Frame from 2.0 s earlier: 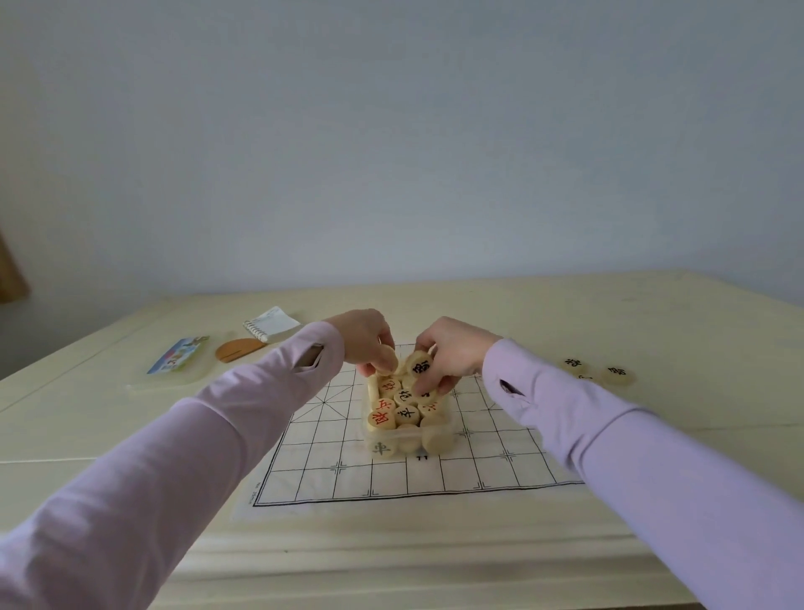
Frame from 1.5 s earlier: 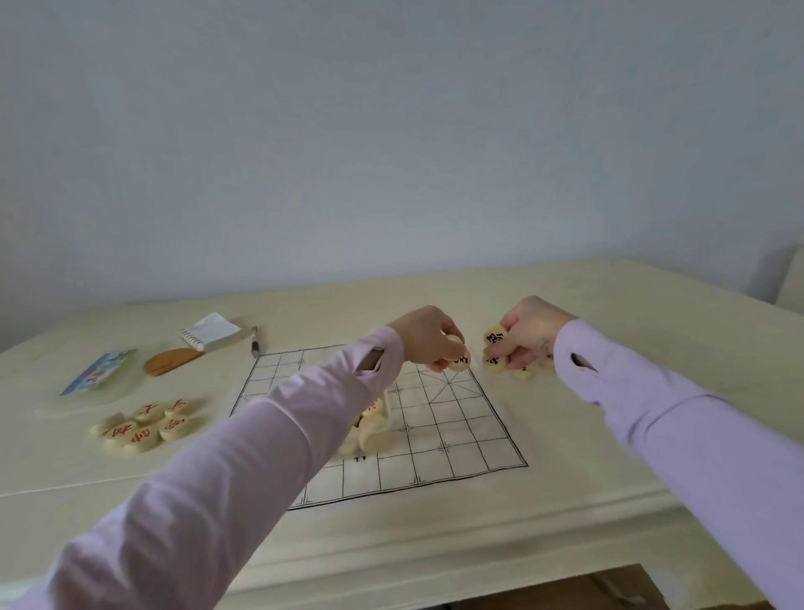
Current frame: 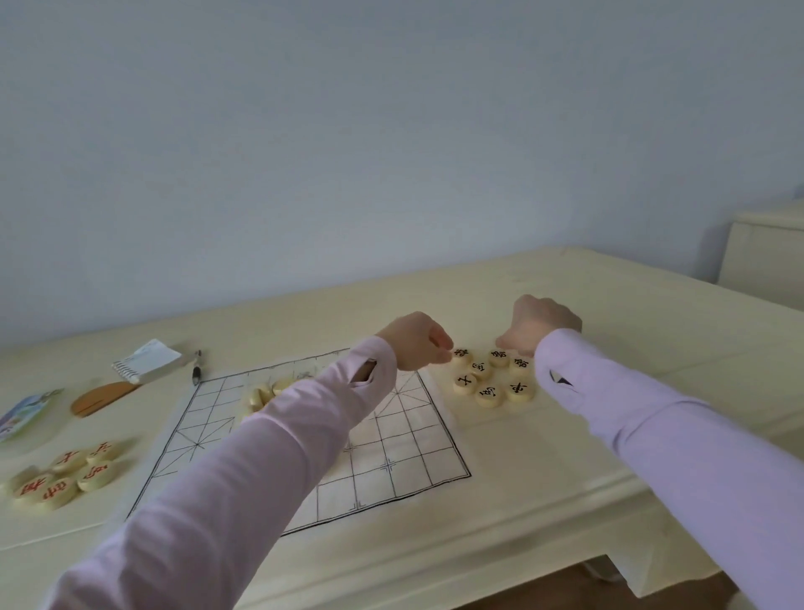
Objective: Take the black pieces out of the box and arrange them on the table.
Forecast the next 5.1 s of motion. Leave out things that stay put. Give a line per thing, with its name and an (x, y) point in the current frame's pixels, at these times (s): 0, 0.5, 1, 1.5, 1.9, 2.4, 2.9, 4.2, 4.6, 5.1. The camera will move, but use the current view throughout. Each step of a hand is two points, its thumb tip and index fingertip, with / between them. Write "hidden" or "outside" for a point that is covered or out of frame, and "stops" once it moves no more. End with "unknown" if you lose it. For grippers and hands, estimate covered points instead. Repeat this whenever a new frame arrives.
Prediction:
round chess piece with black character: (287, 421) (287, 421) (287, 421) (287, 421) (287, 421) (287, 421) (287, 421) (252, 389) (350, 372) (483, 402)
round chess piece with black character: (291, 442) (291, 442) (291, 442) (291, 442) (291, 442) (291, 442) (291, 442) hidden (377, 364) (524, 389)
left hand: (449, 354)/(452, 347) (265, 367)/(284, 359) (296, 392)/(300, 373) (285, 379)/(295, 381) (269, 399)/(280, 376) (280, 377)/(280, 375) (282, 405)/(296, 391) (261, 392)/(259, 382) (361, 375)/(354, 361) (488, 413)/(483, 394)
right hand: (509, 340)/(519, 338) (319, 385)/(318, 374) (307, 390)/(301, 372) (304, 406)/(300, 375) (306, 406)/(298, 381) (308, 405)/(299, 385) (306, 403)/(298, 390) (284, 437)/(280, 433) (373, 373)/(370, 361) (516, 389)/(533, 370)

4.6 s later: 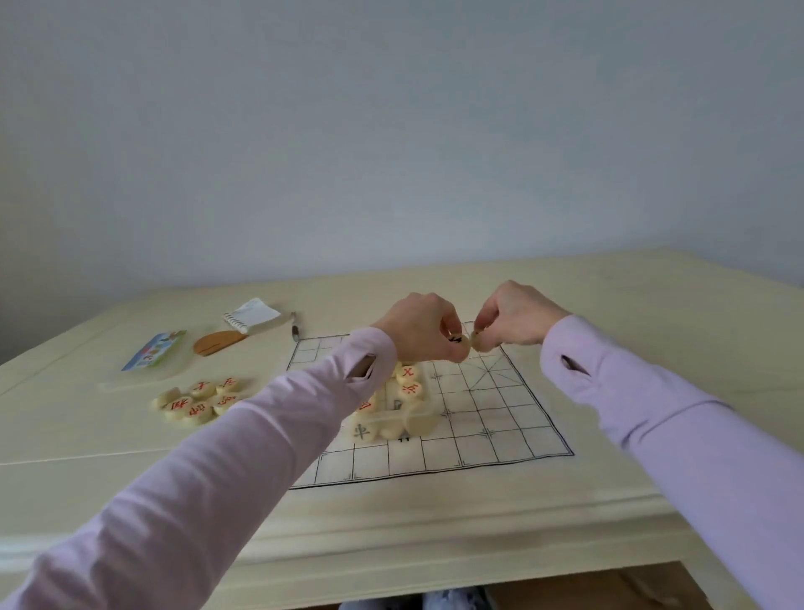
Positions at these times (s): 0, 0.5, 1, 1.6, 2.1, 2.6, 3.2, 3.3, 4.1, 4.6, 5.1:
round chess piece with black character: (457, 343) (584, 390) (594, 396) stops
round chess piece with black character: (481, 340) (629, 383) (657, 381) stops
round chess piece with black character: hidden hidden hidden hidden hidden hidden hidden hidden (420, 397) (404, 359) (387, 340)
round chess piece with black character: hidden hidden hidden hidden hidden hidden (373, 366) (369, 368) (364, 389) stops
left hand: (469, 347)/(460, 334) (593, 401)/(585, 383) (561, 362)/(568, 356) (386, 408)/(394, 402) (393, 404)/(394, 399) (392, 378)/(391, 379) (381, 348)/(387, 360) (381, 347)/(382, 354) (422, 400)/(423, 389) (397, 351)/(387, 366) (382, 331)/(371, 352)
right hand: (477, 348)/(472, 336) (621, 383)/(642, 366) (656, 352)/(655, 353) (415, 400)/(409, 384) (408, 376)/(404, 367) (413, 387)/(406, 382) (405, 407)/(399, 380) (397, 395)/(391, 367) (406, 328)/(406, 314) (409, 328)/(406, 324) (382, 344)/(387, 344)

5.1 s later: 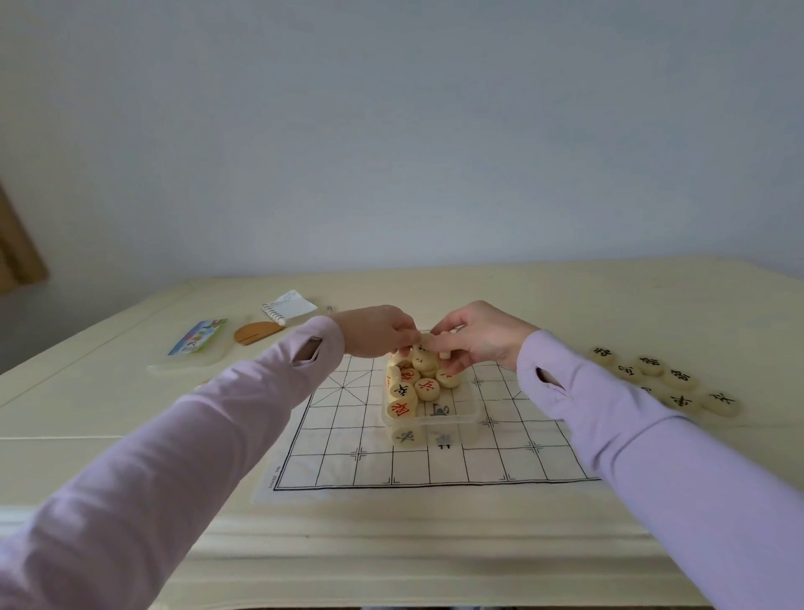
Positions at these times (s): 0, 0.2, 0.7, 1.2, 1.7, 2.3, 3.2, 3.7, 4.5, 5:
round chess piece with black character: (426, 341) (425, 347) (458, 328) (613, 354) (669, 379) (687, 390) hidden hidden hidden hidden
round chess piece with black character: (401, 390) (401, 390) (397, 390) (560, 368) (614, 402) (617, 403) hidden hidden hidden hidden
round chess piece with black character: hidden hidden hidden hidden hidden hidden hidden hidden (428, 351) (403, 343)
left hand: (421, 332)/(408, 353) (418, 351)/(415, 354) (400, 400)/(406, 378) (566, 379)/(555, 360) (622, 411)/(610, 386) (628, 406)/(620, 374) (435, 362)/(443, 352) (425, 341)/(418, 349) (430, 341)/(424, 346) (400, 323)/(407, 324)
right hand: (421, 345)/(426, 346) (420, 348)/(430, 347) (457, 327)/(465, 329) (619, 352)/(643, 358) (672, 369)/(697, 369) (668, 379)/(697, 366) (455, 361)/(439, 360) (436, 354)/(439, 352) (435, 348)/(443, 347) (434, 350)/(436, 341)

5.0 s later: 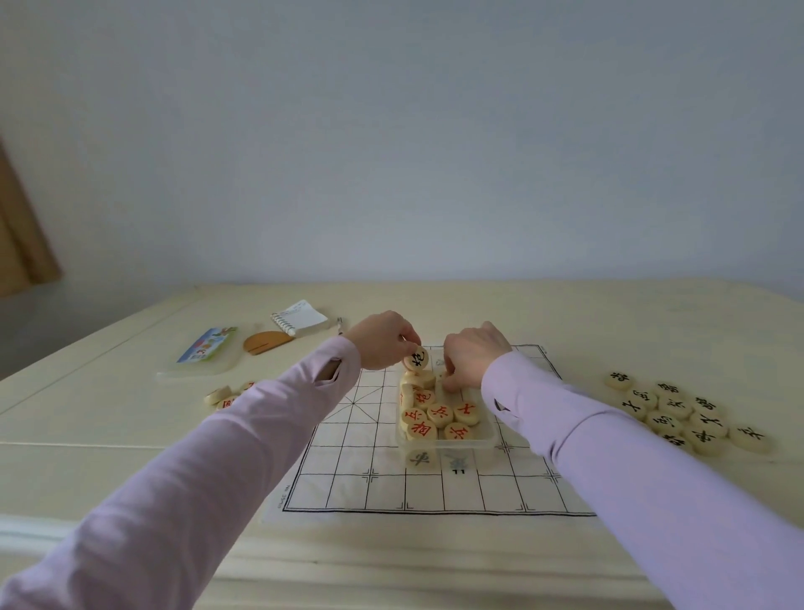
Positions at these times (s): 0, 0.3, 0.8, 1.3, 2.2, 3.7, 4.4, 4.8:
round chess piece with black character: (416, 360) (412, 360) hidden hidden hidden (698, 464) hidden hidden
round chess piece with black character: (448, 381) (447, 362) (456, 350) (456, 351) (473, 341) (743, 454) hidden hidden
left hand: (415, 339)/(420, 341) (406, 340)/(418, 345) (430, 363)/(434, 372) (439, 372)/(417, 370) (464, 384)/(448, 386) (708, 445)/(707, 441) (461, 417)/(463, 403) (431, 411)/(443, 394)
right hand: (447, 368)/(449, 359) (439, 355)/(444, 357) (450, 339)/(452, 344) (452, 340)/(453, 345) (474, 336)/(473, 343) (736, 439)/(735, 433) (494, 392)/(488, 375) (453, 430)/(447, 407)

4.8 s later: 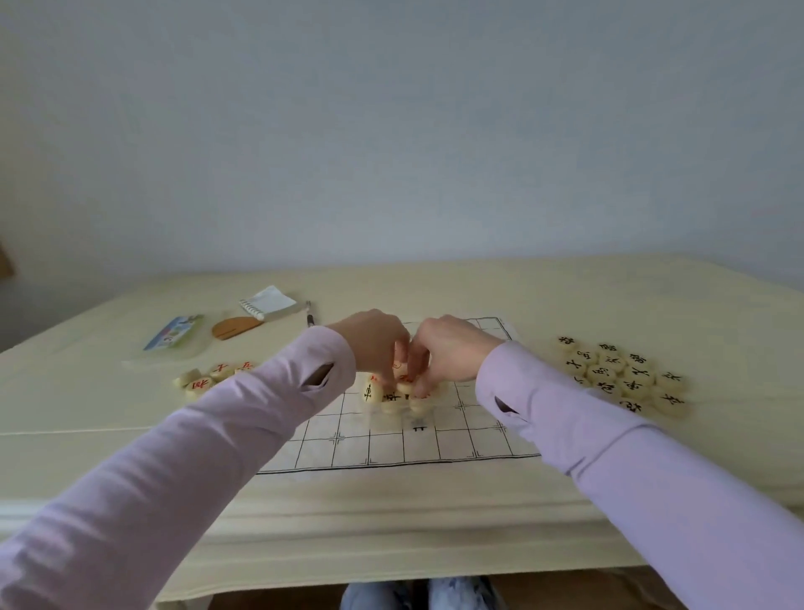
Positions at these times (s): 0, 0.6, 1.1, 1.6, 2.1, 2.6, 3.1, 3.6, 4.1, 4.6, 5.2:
round chess piece with black character: hidden hidden hidden (413, 355) (417, 354) (417, 349) (421, 347) (553, 342) (620, 368) hidden hidden
round chess piece with black character: hidden hidden hidden (384, 421) (384, 421) (384, 421) (446, 390) (508, 360) (571, 386) hidden hidden
left hand: (393, 378)/(404, 364) (371, 336)/(388, 341) (380, 353)/(383, 343) (388, 333)/(387, 337) (388, 344)/(385, 343) (392, 369)/(400, 367) (395, 399)/(398, 393) (510, 348)/(503, 351) (576, 357)/(584, 372) (429, 320)/(434, 321) (397, 341)/(398, 349)
right hand: (413, 394)/(408, 375) (416, 361)/(404, 356) (394, 399)/(389, 397) (402, 354)/(402, 347) (412, 343)/(413, 346) (414, 340)/(414, 345) (422, 338)/(418, 342) (554, 330)/(551, 333) (610, 353)/(614, 353) (497, 322)/(496, 316) (425, 349)/(416, 345)

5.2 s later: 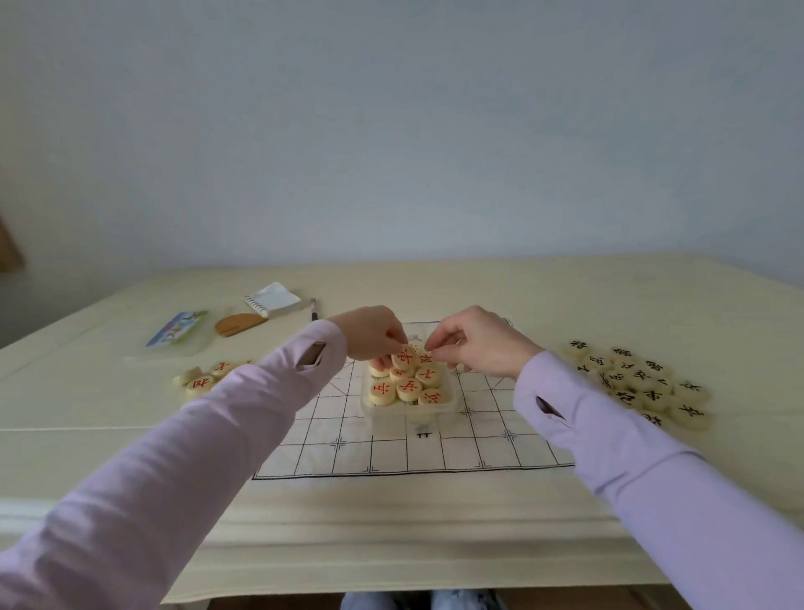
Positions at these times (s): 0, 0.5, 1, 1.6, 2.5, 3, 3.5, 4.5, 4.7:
round chess piece with red character: (403, 357) (371, 334) (345, 345) (293, 351) (238, 383) hidden hidden hidden hidden
round chess piece with red character: (382, 391) (382, 391) (382, 391) (382, 391) (382, 391) (393, 419) (381, 370) (207, 375) (213, 371)
round chess piece with red character: hidden hidden hidden (380, 381) (382, 385) (413, 339) (408, 321) (237, 373) (228, 375)
left hand: (403, 342)/(404, 351) (367, 313)/(375, 330) (360, 338)/(352, 339) (310, 340)/(306, 343) (257, 354)/(266, 352) (406, 397)/(404, 383) (396, 365)/(394, 356) (214, 356)/(206, 366) (214, 367)/(212, 367)
right hand: (431, 352)/(423, 347) (425, 391)/(418, 375) (405, 389)/(392, 368) (371, 399)/(370, 376) (376, 406)/(370, 379) (411, 356)/(399, 332) (405, 341)/(401, 317) (234, 391)/(219, 363) (212, 383)/(197, 353)

